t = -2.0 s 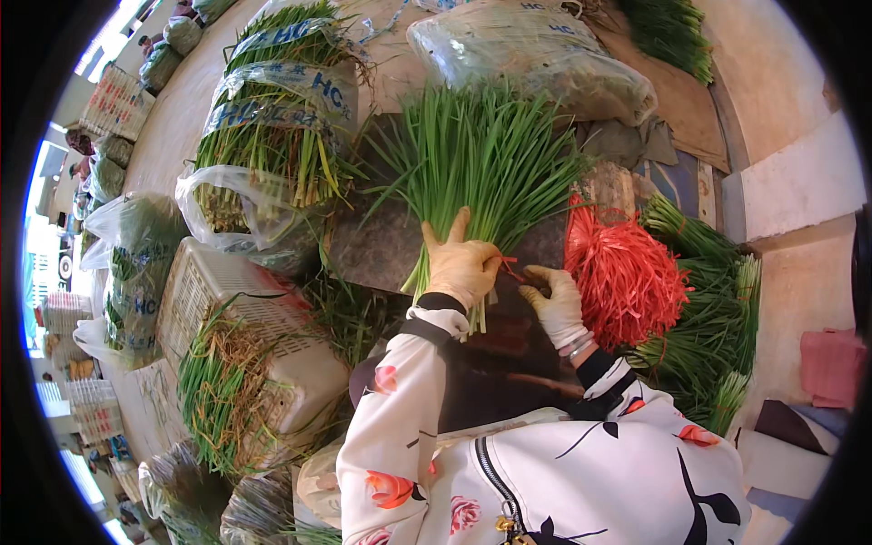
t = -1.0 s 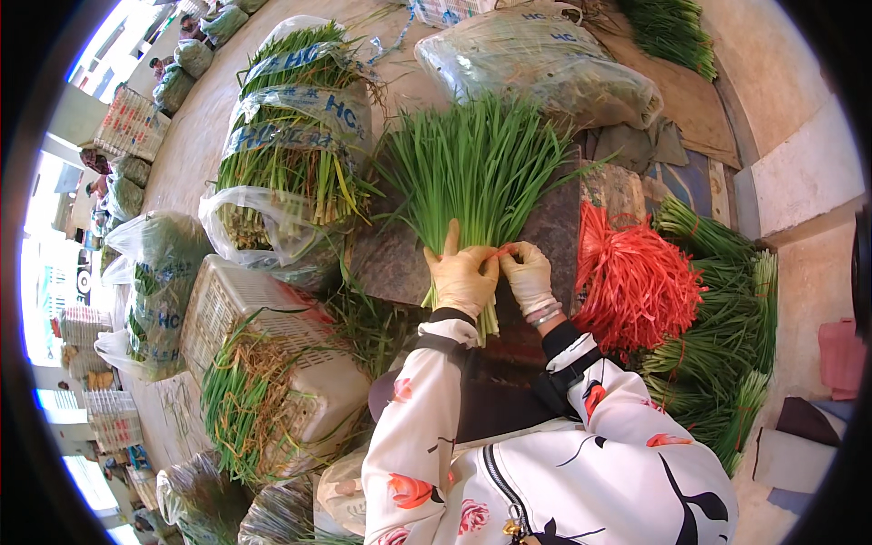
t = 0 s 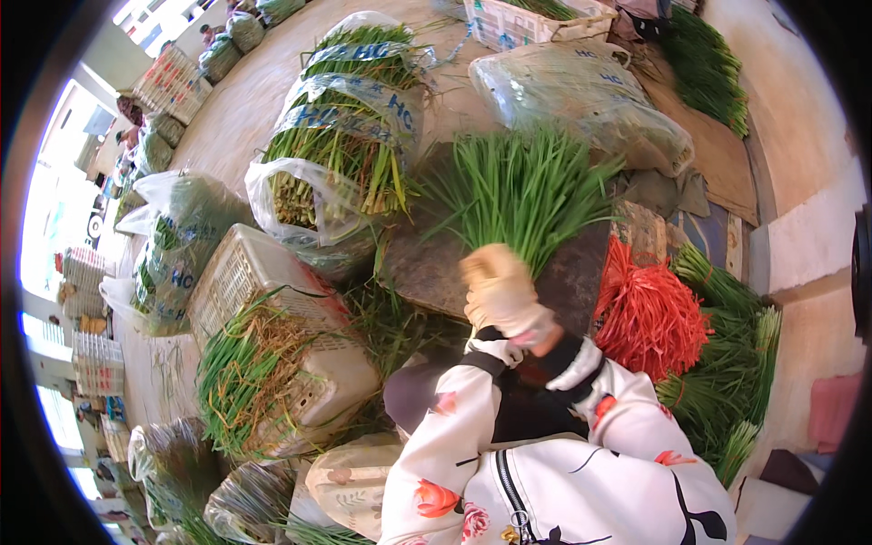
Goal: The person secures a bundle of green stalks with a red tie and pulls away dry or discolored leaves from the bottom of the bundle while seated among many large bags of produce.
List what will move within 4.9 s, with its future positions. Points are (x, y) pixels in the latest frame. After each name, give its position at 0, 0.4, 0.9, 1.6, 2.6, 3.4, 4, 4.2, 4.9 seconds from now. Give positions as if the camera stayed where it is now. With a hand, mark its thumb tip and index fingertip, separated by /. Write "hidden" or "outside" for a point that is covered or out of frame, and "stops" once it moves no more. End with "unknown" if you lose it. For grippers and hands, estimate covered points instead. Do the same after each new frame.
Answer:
large bundle of green stalks: (518, 218) (518, 227) (513, 232) (525, 119) (539, 220) (524, 258) (531, 255) (526, 259) (525, 259)
red tie: (509, 271) (509, 274) (510, 279) (519, 248) hidden (484, 287) (490, 287) (498, 302) (503, 311)
left hand: (528, 304)/(466, 270) (519, 275)/(480, 243) (485, 257)/(461, 254) (543, 266)/(492, 192) (558, 264)/(507, 197) (433, 288)/(430, 285) (469, 316)/(430, 247) (493, 324)/(471, 248) (495, 316)/(473, 248)
right hand: (476, 265)/(480, 264) (507, 255)/(502, 260) (552, 249)/(554, 265) (534, 268)/(539, 215) (516, 280)/(494, 286) (516, 310)/(510, 294) (533, 302)/(525, 284) (534, 317)/(537, 318) (531, 334)/(532, 333)

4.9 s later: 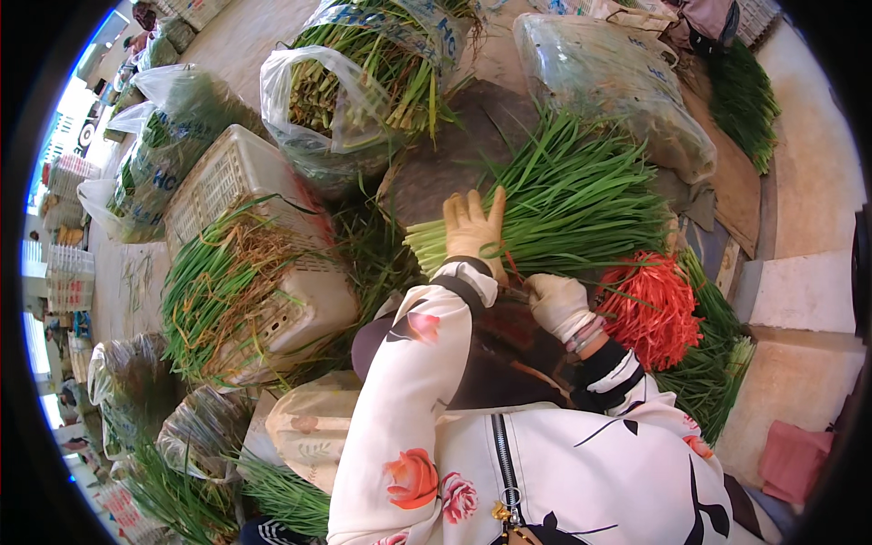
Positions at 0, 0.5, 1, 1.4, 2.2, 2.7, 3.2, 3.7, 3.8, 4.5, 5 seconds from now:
large bundle of green stalks: (545, 215) (576, 215) (587, 206) (558, 213) (552, 213) (550, 218) (554, 215) (557, 211) (549, 210) (552, 217) (555, 210)
red tie: (510, 262) (538, 257) (525, 301) (510, 289) (503, 291) (503, 291) (501, 293) (503, 290) (496, 294) (499, 271) (507, 273)
left hand: (500, 265)/(495, 189) (502, 252)/(493, 180) (497, 222)/(493, 204) (483, 243)/(482, 195) (481, 248)/(480, 192) (485, 231)/(483, 191) (485, 226)/(480, 192) (484, 245)/(503, 191) (488, 239)/(502, 192) (481, 242)/(470, 179) (498, 257)/(490, 178)
right hand: (533, 292)/(533, 292) (550, 292)/(540, 298) (514, 239)/(501, 193) (683, 237)/(689, 211) (647, 201)/(640, 193) (640, 218)/(632, 215) (727, 286)/(717, 277) (680, 203)/(653, 197) (622, 279)/(597, 259) (549, 222)/(553, 191) (516, 295)/(502, 292)

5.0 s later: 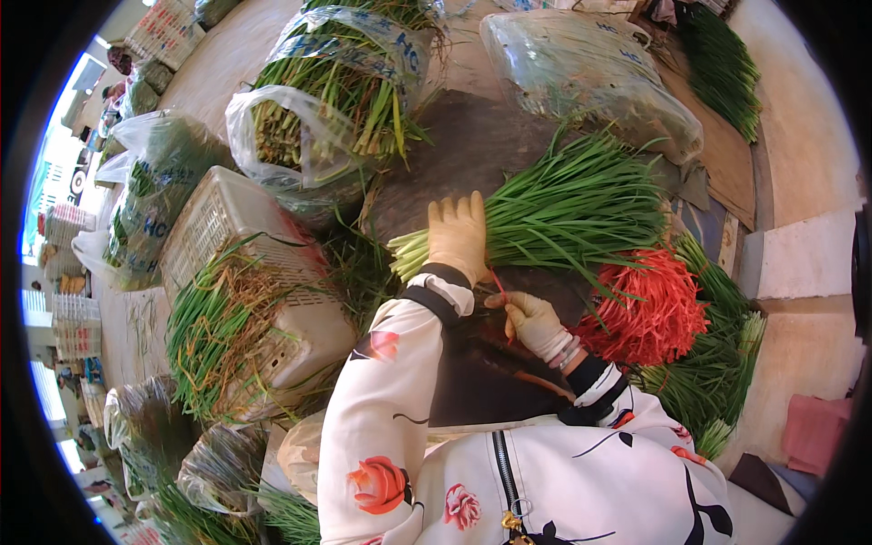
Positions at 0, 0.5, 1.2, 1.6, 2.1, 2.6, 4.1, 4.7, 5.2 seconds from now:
large bundle of green stalks: (538, 218) (564, 211) (474, 324) (756, 486) (779, 414) (704, 482) hidden hidden hidden
red tie: (499, 286) (470, 271) (266, 166) (805, 407) (829, 380) (719, 460) hidden hidden hidden
left hand: (488, 271)/(470, 191) (479, 269)/(467, 209) (456, 320)/(361, 266) (575, 439)/(600, 362) (465, 310)/(463, 256) (393, 305)/(384, 265) (460, 446)/(431, 415) (347, 466)/(316, 438) (333, 409)/(328, 391)
right hand: (512, 307)/(497, 306) (440, 296)/(409, 275) (427, 445)/(655, 64) (711, 465)/(811, 340) (806, 381)/(836, 381) (680, 376)/(681, 376) unknown

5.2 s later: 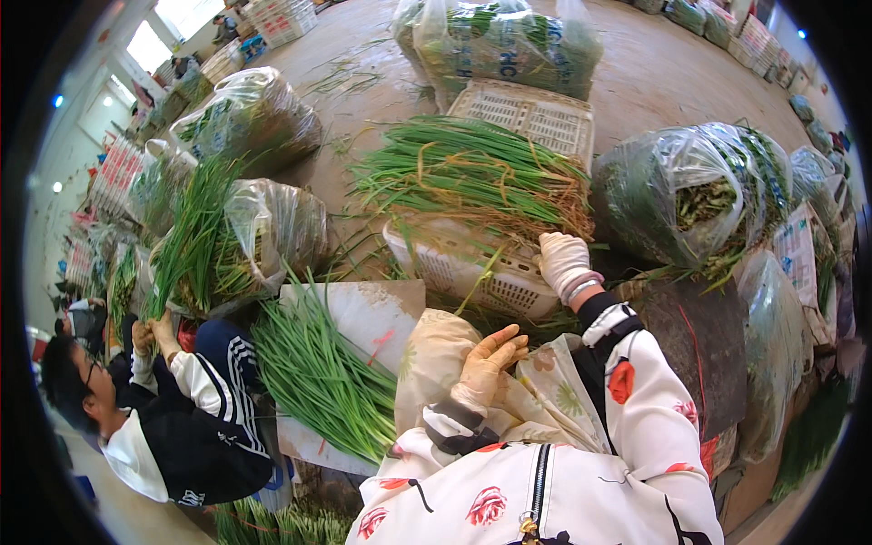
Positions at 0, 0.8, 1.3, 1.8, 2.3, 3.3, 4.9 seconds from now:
small bunch of green stalks: (497, 218) (478, 271) (467, 288) (524, 321) (534, 277) (460, 309) (445, 298)
left hand: (516, 345)/(519, 329) (498, 278)/(505, 271) (483, 280)/(486, 274) (510, 295)/(507, 293) (585, 322)/(590, 323) (476, 315)/(495, 296) (470, 304)/(483, 310)
right hand: (538, 255)/(548, 253) (536, 320)/(534, 321) (615, 300)/(624, 284) (619, 323)/(625, 323) unknown

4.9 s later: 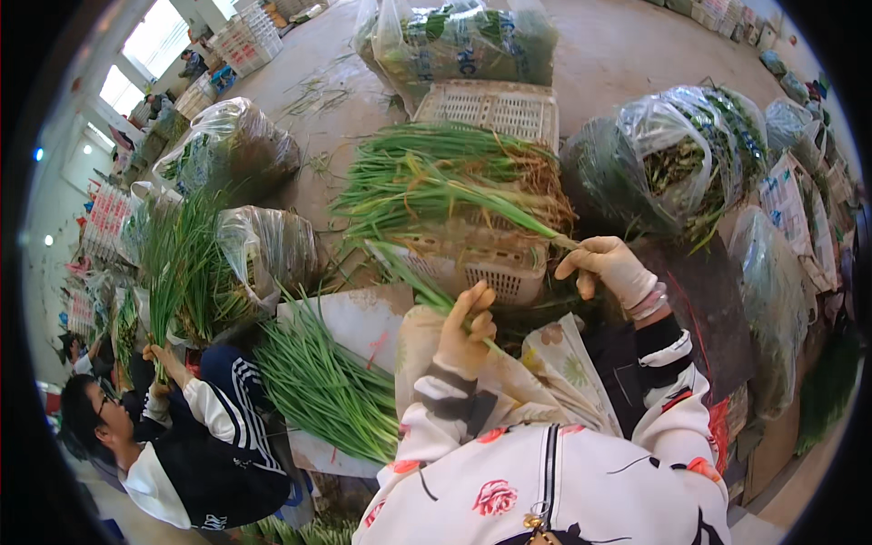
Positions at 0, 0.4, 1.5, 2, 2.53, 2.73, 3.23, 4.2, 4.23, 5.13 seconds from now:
small bunch of green stalks: (429, 293) (459, 281) (451, 282) (467, 280) (464, 279) (457, 285) (355, 330) (428, 276) (427, 277) (440, 275)
left hand: (454, 296)/(468, 299) (491, 286)/(490, 277) (478, 284)/(483, 276) (491, 289)/(504, 283) (484, 286)/(496, 282) (480, 290)/(492, 282) (352, 356)/(351, 352) (468, 283)/(468, 275) (465, 281)/(465, 274) (478, 283)/(475, 275)
right hand: (573, 258)/(566, 274) (520, 322)/(520, 316) (598, 269)/(595, 269) (509, 329)/(510, 321) (537, 307)/(541, 283) (502, 289)/(506, 288) (593, 232)/(581, 238) (508, 296)/(507, 301) (519, 297)/(521, 300) (551, 277)/(542, 282)

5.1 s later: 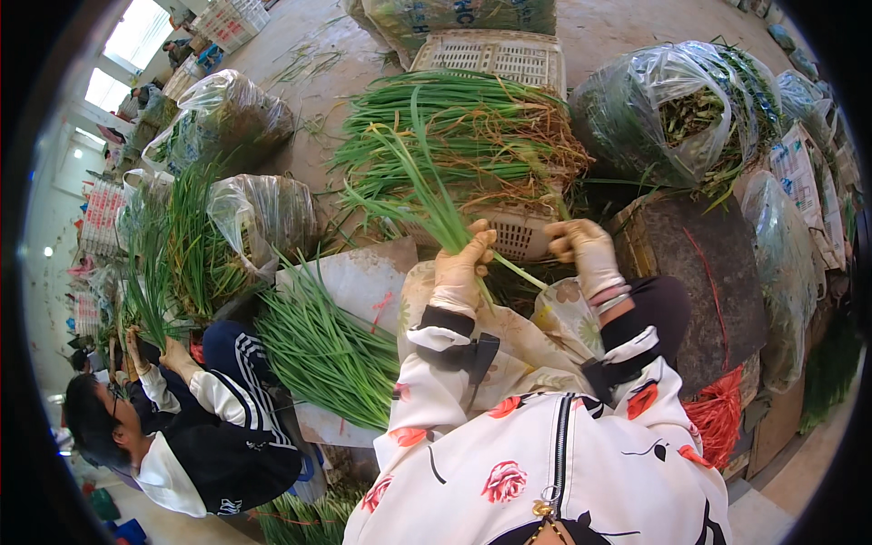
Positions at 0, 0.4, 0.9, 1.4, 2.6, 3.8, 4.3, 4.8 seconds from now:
small bunch of green stalks: (447, 225) (462, 225) (394, 233) (399, 251) (444, 242) (465, 235) (468, 241) (451, 250)
left hand: (488, 232)/(484, 224) (483, 233)/(493, 228) (397, 259)/(437, 219) (428, 306)/(448, 249) (495, 257)/(506, 239) (503, 255)/(504, 248) (507, 260)/(508, 253) (488, 250)/(490, 249)
right hand: (566, 227)/(556, 233) (511, 279)/(511, 278) (500, 219)/(502, 163) (554, 290)/(555, 291) (521, 288)/(521, 274) (524, 280)/(522, 269) (522, 262)/(517, 258) (555, 253)/(544, 259)

